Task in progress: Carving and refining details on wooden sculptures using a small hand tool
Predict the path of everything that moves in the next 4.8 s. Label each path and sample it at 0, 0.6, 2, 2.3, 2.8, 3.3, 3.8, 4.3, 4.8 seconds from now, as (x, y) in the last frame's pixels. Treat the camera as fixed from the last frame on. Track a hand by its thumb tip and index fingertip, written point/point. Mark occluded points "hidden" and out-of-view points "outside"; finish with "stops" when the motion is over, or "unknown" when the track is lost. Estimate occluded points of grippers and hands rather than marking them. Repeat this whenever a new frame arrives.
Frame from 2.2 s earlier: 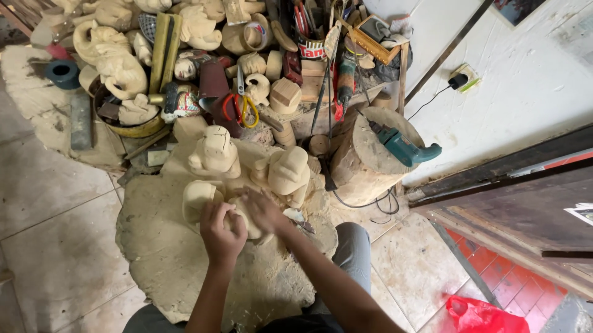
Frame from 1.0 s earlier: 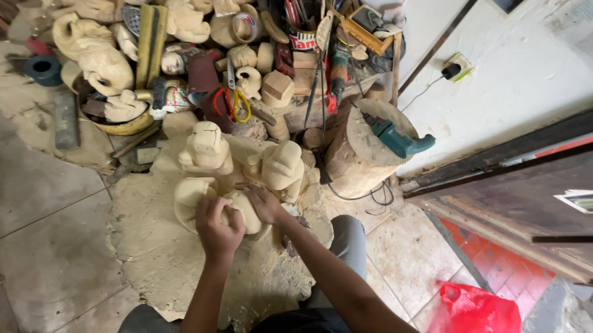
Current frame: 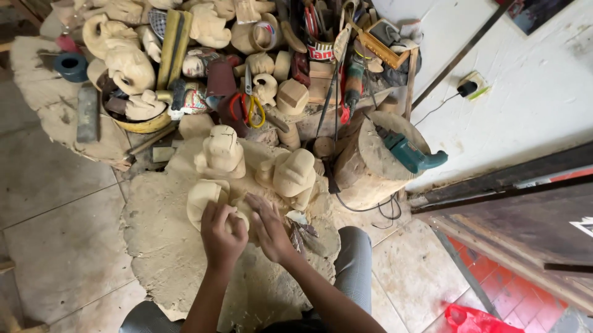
pale wooden figurine with round base: (242, 222) (249, 217) (246, 218) (238, 219) (247, 221) (252, 220) (255, 229) (253, 240) (248, 240)
left hand: (231, 215)/(235, 214) (233, 213)/(238, 211) (226, 214)/(232, 213) (231, 219)/(232, 217) (229, 214)/(234, 214) (233, 213)/(239, 213) (230, 213)/(241, 214) (254, 222)/(254, 226) (240, 219)/(246, 220)
right hand: (254, 211)/(243, 196) (254, 187)/(240, 187) (240, 190)/(234, 192) (240, 195)/(231, 197) (237, 189)/(231, 192) (255, 189)/(244, 187) (309, 212)/(300, 215) (305, 217)/(298, 212) (307, 218)/(302, 216)

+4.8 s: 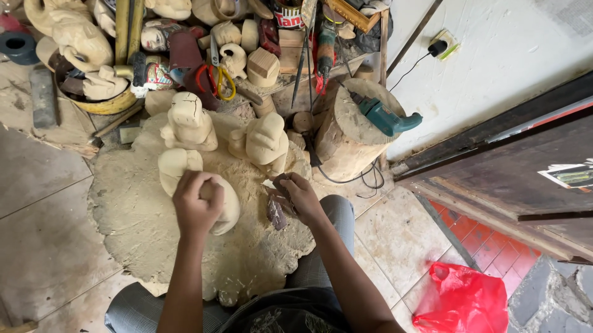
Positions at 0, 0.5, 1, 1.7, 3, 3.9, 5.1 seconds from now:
pale wooden figurine with round base: (220, 202) (206, 211) (212, 222) (218, 205) (228, 193) (232, 191) (232, 189)
small dark sandpaper piece: (282, 182) (240, 176) (226, 186) (231, 179) (225, 172) (245, 184) (238, 169)
left hand: (210, 182)/(215, 182) (173, 202)/(186, 203) (203, 216)/(214, 217) (207, 181)/(219, 186) (216, 188)/(229, 185) (215, 193)/(227, 184) (217, 193)/(229, 181)
right hand: (281, 180)/(276, 178) (239, 183)/(236, 177) (230, 193)/(223, 180) (231, 185)/(224, 183) (229, 171)/(222, 177) (245, 190)/(242, 171) (242, 173)/(231, 164)

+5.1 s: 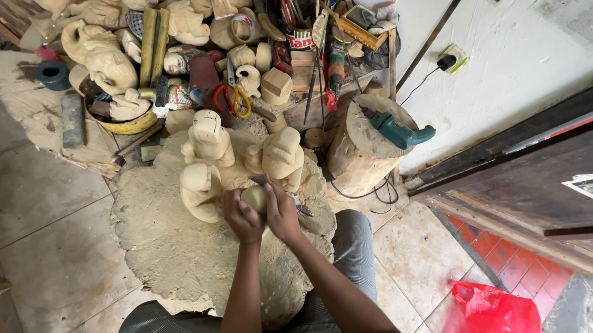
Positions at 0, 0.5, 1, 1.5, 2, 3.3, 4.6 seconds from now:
pale wooden figurine with round base: (254, 200) (255, 199) (256, 200) (257, 206) (252, 204) (255, 194) (248, 188)
small dark sandpaper piece: (260, 179) (269, 188) (279, 200) (275, 195) (247, 177) (231, 171) (263, 171)
left hand: (240, 204)/(250, 192) (240, 203)/(249, 194) (240, 204)/(250, 194) (244, 202)/(246, 198) (243, 213)/(243, 199) (249, 188)/(244, 176) (249, 190)/(248, 176)
right hand: (265, 183)/(253, 175) (273, 188)/(263, 180) (286, 213)/(278, 206) (279, 198)/(271, 191) (254, 171)/(244, 173) (232, 167)/(237, 180) (263, 174)/(253, 177)

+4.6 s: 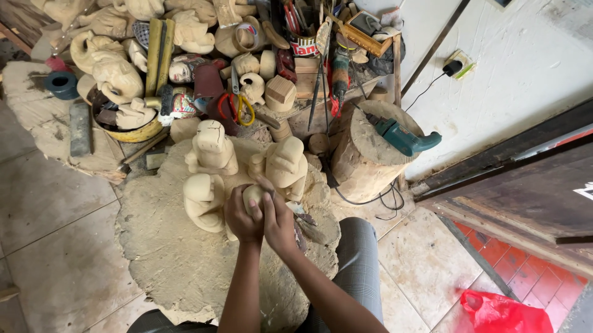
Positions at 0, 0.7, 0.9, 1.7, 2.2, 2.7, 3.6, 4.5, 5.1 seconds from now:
small dark sandpaper piece: (266, 184) (263, 182) (268, 188) (247, 181) (263, 185) (257, 181) (261, 193) (254, 181) (256, 180)
left hand: (252, 201)/(252, 186) (252, 202)/(252, 187) (252, 201)/(251, 186) (254, 200)/(252, 186) (254, 201)/(252, 187) (253, 201)/(253, 187) (245, 201)/(253, 187) (243, 202)/(254, 187) (238, 203)/(252, 187)
right hand: (266, 187)/(256, 189) (256, 189)/(255, 179) (269, 193)/(260, 190) (247, 175)/(241, 181) (267, 198)/(258, 182) (255, 184)/(245, 178) (262, 203)/(254, 184) (251, 173)/(244, 182) (255, 174)/(245, 178)

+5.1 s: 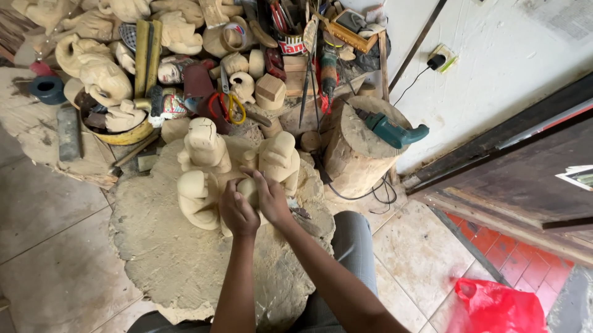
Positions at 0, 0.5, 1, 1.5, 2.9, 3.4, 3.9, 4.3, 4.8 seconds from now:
pale wooden figurine with round base: (247, 193) (251, 195) (254, 199) (251, 202) (238, 203) (240, 200) stops
small dark sandpaper piece: (249, 172) (244, 173) (290, 214) (276, 204) hidden hidden hidden hidden hidden
left hand: (232, 196)/(246, 180) (231, 195)/(249, 179) (241, 179)/(251, 176) (224, 179)/(246, 181) (231, 193)/(241, 188) (233, 192)/(241, 187) stops
right hand: (249, 165)/(238, 171) (247, 164)/(240, 174) (295, 201)/(285, 207) (276, 187)/(268, 187) (244, 182)/(230, 170) (243, 179)/(228, 168) (240, 173)/(227, 167) (232, 172)/(220, 174) (239, 172)/(221, 168)

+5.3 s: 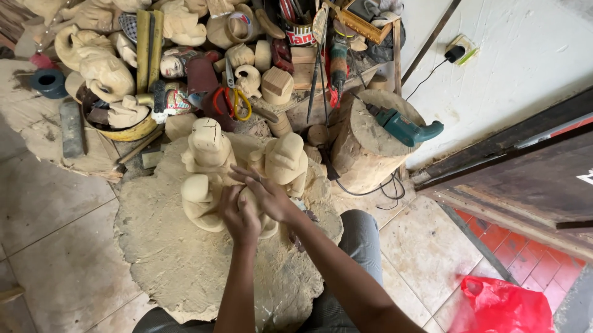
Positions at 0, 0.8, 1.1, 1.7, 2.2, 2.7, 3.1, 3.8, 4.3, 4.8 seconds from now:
right hand: (246, 180)/(230, 174) (261, 188)/(245, 183) (255, 184)/(238, 172) (264, 193)/(250, 183) (268, 201)/(254, 181) (267, 198)/(253, 179) (267, 194)/(252, 178) (257, 182)/(242, 168) (249, 175)/(234, 164) (257, 182)/(245, 170)

